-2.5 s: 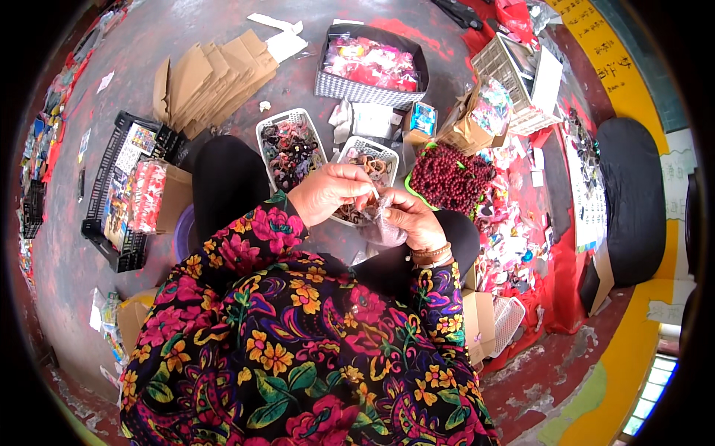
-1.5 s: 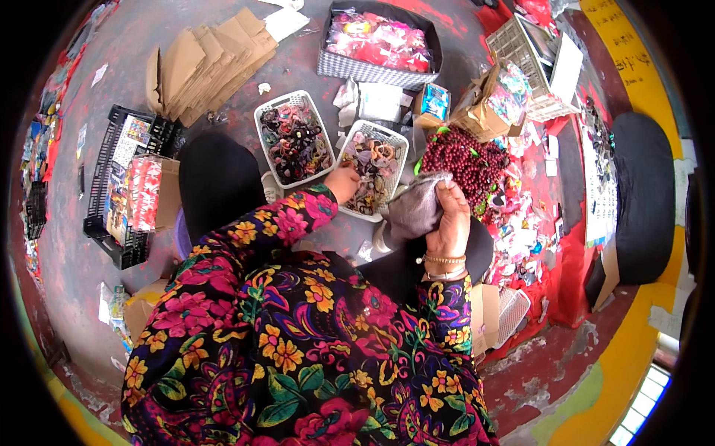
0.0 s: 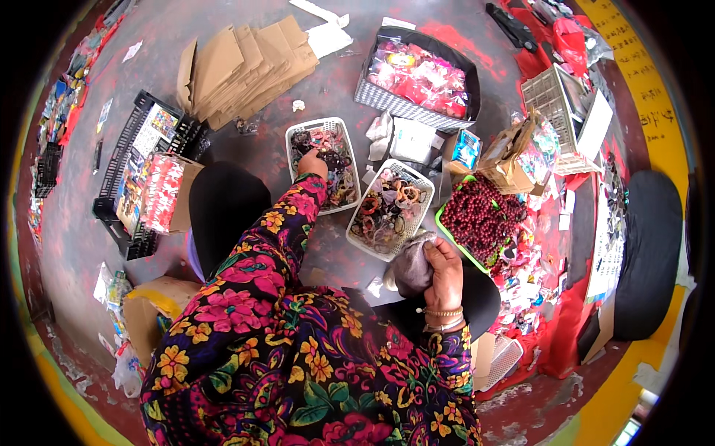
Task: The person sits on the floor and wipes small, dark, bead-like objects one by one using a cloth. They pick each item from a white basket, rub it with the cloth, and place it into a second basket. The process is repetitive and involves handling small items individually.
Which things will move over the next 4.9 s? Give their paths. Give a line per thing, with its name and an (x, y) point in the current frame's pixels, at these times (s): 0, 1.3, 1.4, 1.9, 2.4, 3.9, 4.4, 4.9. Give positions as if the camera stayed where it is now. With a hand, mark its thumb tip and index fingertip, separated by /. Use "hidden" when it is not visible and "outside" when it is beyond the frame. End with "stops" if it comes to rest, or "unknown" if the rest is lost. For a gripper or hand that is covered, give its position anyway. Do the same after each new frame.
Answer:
mauve-grey wiping cloth: (411, 265) (424, 257) (423, 258) (432, 257) (410, 301) (407, 286) stops
dark hair tie with white beads: hidden (355, 215) (365, 227) (394, 243) (399, 278) (402, 251) stops
left hand: (317, 158)/(316, 151) (359, 186)/(367, 197) (363, 205)/(378, 211) (386, 248)/(409, 241) (392, 288)/(392, 297) (381, 215)/(391, 226) (385, 238)/(400, 239) (390, 245)/(404, 246)
right hand: (428, 244)/(426, 241) (454, 241)/(448, 227) (456, 242)/(447, 227) (464, 241)/(454, 230) (413, 274)/(409, 262) (416, 255)/(414, 252) (405, 261)/(409, 250) (410, 258)/(401, 249)

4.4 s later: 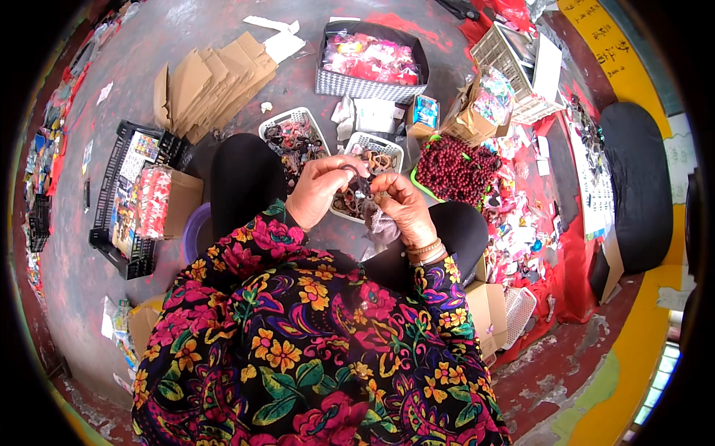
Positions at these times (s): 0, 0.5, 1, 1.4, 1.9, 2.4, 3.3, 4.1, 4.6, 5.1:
dark hair tie with white beads: (363, 184) (367, 184) (381, 179) (378, 180) (382, 183) (387, 190) (377, 180) (366, 181) (369, 204) (361, 163)
left hand: (348, 174)/(363, 173) (355, 179)/(368, 180) (356, 168)/(358, 164) (376, 194)/(376, 178) (366, 198)/(373, 190) (366, 204)/(372, 197) (365, 186)/(367, 186) (345, 173)/(356, 167) (366, 197)/(378, 220) (337, 134)/(375, 130)
right hand: (376, 199)/(377, 188) (380, 195)/(370, 189) (386, 191)/(387, 184) (382, 196)/(383, 187) (392, 188)/(393, 184) (404, 183)/(399, 186) (382, 188)/(382, 184) (386, 200)/(380, 193) (391, 184)/(386, 191) (375, 193)/(370, 188)

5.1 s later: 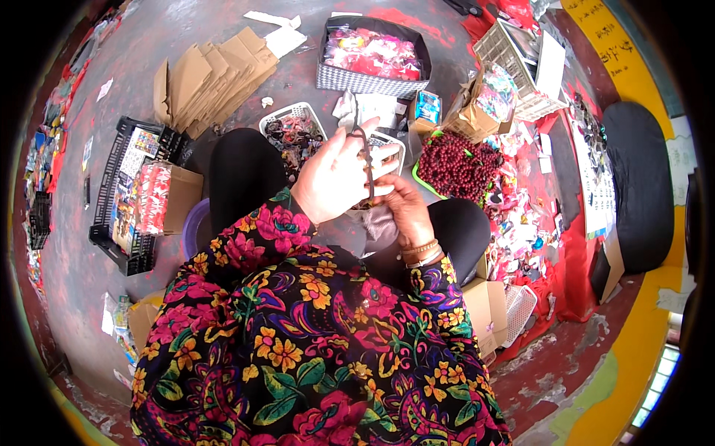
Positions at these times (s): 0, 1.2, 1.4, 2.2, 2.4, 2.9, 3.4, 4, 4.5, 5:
mauve-grey wiping cloth: (380, 226) (387, 225) (387, 225) (387, 224) (386, 222) (398, 175) (370, 171) (404, 176) (392, 188) (386, 186)
dark hair tie with white beads: (366, 159) (367, 164) (366, 164) (365, 170) (355, 156) (356, 156) (363, 179) (359, 170) (350, 171) (356, 162)
left hand: (342, 130)/(380, 126) (362, 174)/(362, 138) (359, 171)/(359, 135) (364, 179)/(363, 141) (353, 163)/(357, 135) (344, 142)/(371, 144) (355, 157)/(372, 162) (360, 163)/(371, 158) (350, 163)/(357, 163) (363, 167)/(365, 157)
right hand: (380, 190)/(375, 185) (402, 179)/(399, 182) (403, 179)/(400, 181) (400, 179)/(389, 184) (392, 202)/(389, 187) (409, 177)/(412, 136) (374, 182)/(374, 166) (442, 164)/(417, 148) (429, 167)/(409, 152) (403, 179)/(390, 150)

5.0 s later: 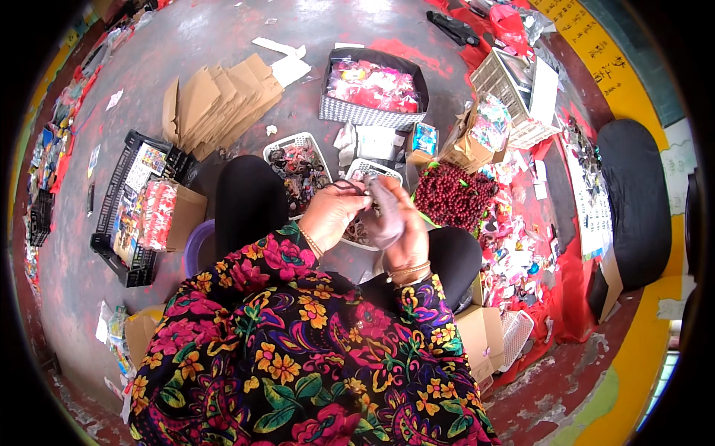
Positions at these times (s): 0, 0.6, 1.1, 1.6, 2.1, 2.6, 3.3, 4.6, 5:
mauve-grey wiping cloth: (383, 214) (376, 224) (372, 215) (363, 221) (376, 220) (376, 218) (388, 200) (375, 222) (403, 189)
dark hair tie with white beads: (355, 191) (370, 202) (358, 192) (360, 189) (376, 186) (375, 191) (370, 174) (376, 193) (359, 172)
left hand: (362, 196)/(364, 187) (372, 201)/(376, 197) (361, 195)/(363, 199) (360, 197)/(359, 200) (375, 187)/(377, 191) (376, 188)/(374, 194) (364, 177)/(363, 177) (376, 205)/(376, 205) (350, 173)/(354, 175)
right hand: (399, 208)/(387, 180) (384, 207)/(384, 192) (368, 206)/(371, 184) (374, 182)/(368, 181) (389, 179)/(383, 184) (388, 182)/(384, 184) (413, 171)/(395, 154) (389, 182)/(387, 185) (432, 164)/(408, 156)

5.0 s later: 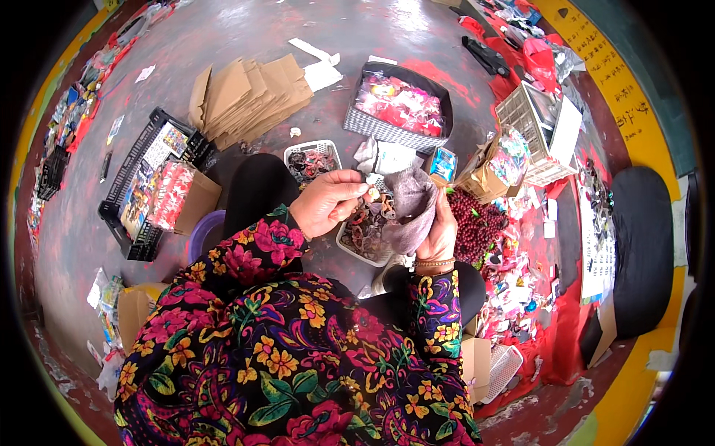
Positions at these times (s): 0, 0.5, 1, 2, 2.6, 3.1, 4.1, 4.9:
mauve-grey wiping cloth: (410, 209) (384, 229) (390, 224) (396, 215) (384, 228) (383, 232) (382, 230) (401, 215)
dark hair tie with white beads: (370, 186) (382, 197) (385, 197) (368, 194) (376, 203) (381, 207) (375, 207) (358, 189)
left hand: (361, 186)/(365, 188) (378, 198)/(377, 200) (378, 198)/(378, 203) (361, 184)/(365, 190) (374, 200)/(376, 205) (375, 206)/(370, 211) (373, 208)/(370, 213) (354, 186)/(365, 186)
right hand: (442, 189)/(420, 177) (391, 201)/(392, 185) (423, 190)/(406, 183) (425, 192)/(411, 179) (383, 209)/(384, 195) (397, 205)/(397, 198) (383, 207)/(381, 197) (428, 193)/(418, 184)

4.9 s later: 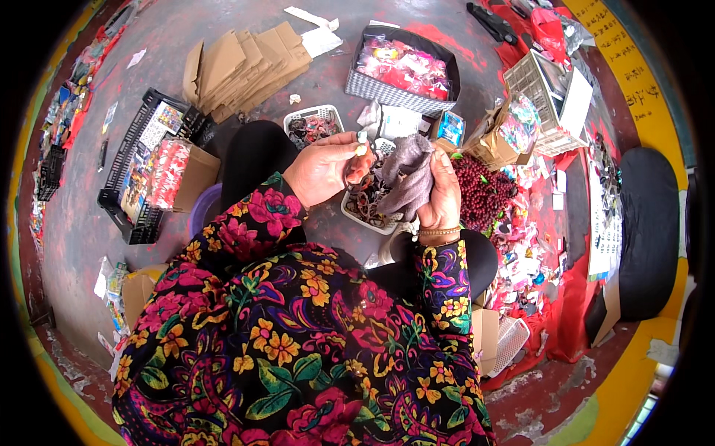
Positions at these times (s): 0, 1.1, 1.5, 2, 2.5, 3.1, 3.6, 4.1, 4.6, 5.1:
mauve-grey wiping cloth: (408, 178) (386, 199) (386, 207) (391, 210) (395, 202) (398, 214) (401, 216) (399, 215) (391, 219) (431, 190)
dark hair tie with white beads: (361, 151) (374, 181) (372, 187) (369, 187) (375, 163) (386, 193) (377, 168) (396, 188) (386, 192) (360, 133)
left hand: (357, 148)/(368, 148) (374, 191)/(367, 201) (369, 193)/(369, 208) (371, 178)/(376, 192) (348, 150)/(362, 157) (387, 190)/(382, 195) (349, 134)/(367, 138) (384, 187)/(386, 183) (374, 169)/(375, 180) (339, 104)/(348, 120)
right hand: (437, 155)/(426, 146) (385, 184)/(382, 179) (380, 191)/(379, 198) (390, 194)/(385, 198) (406, 185)/(404, 191) (398, 194)/(394, 196) (410, 192)/(402, 194) (398, 192)/(396, 195) (406, 197)/(397, 197) (466, 163)/(457, 159)

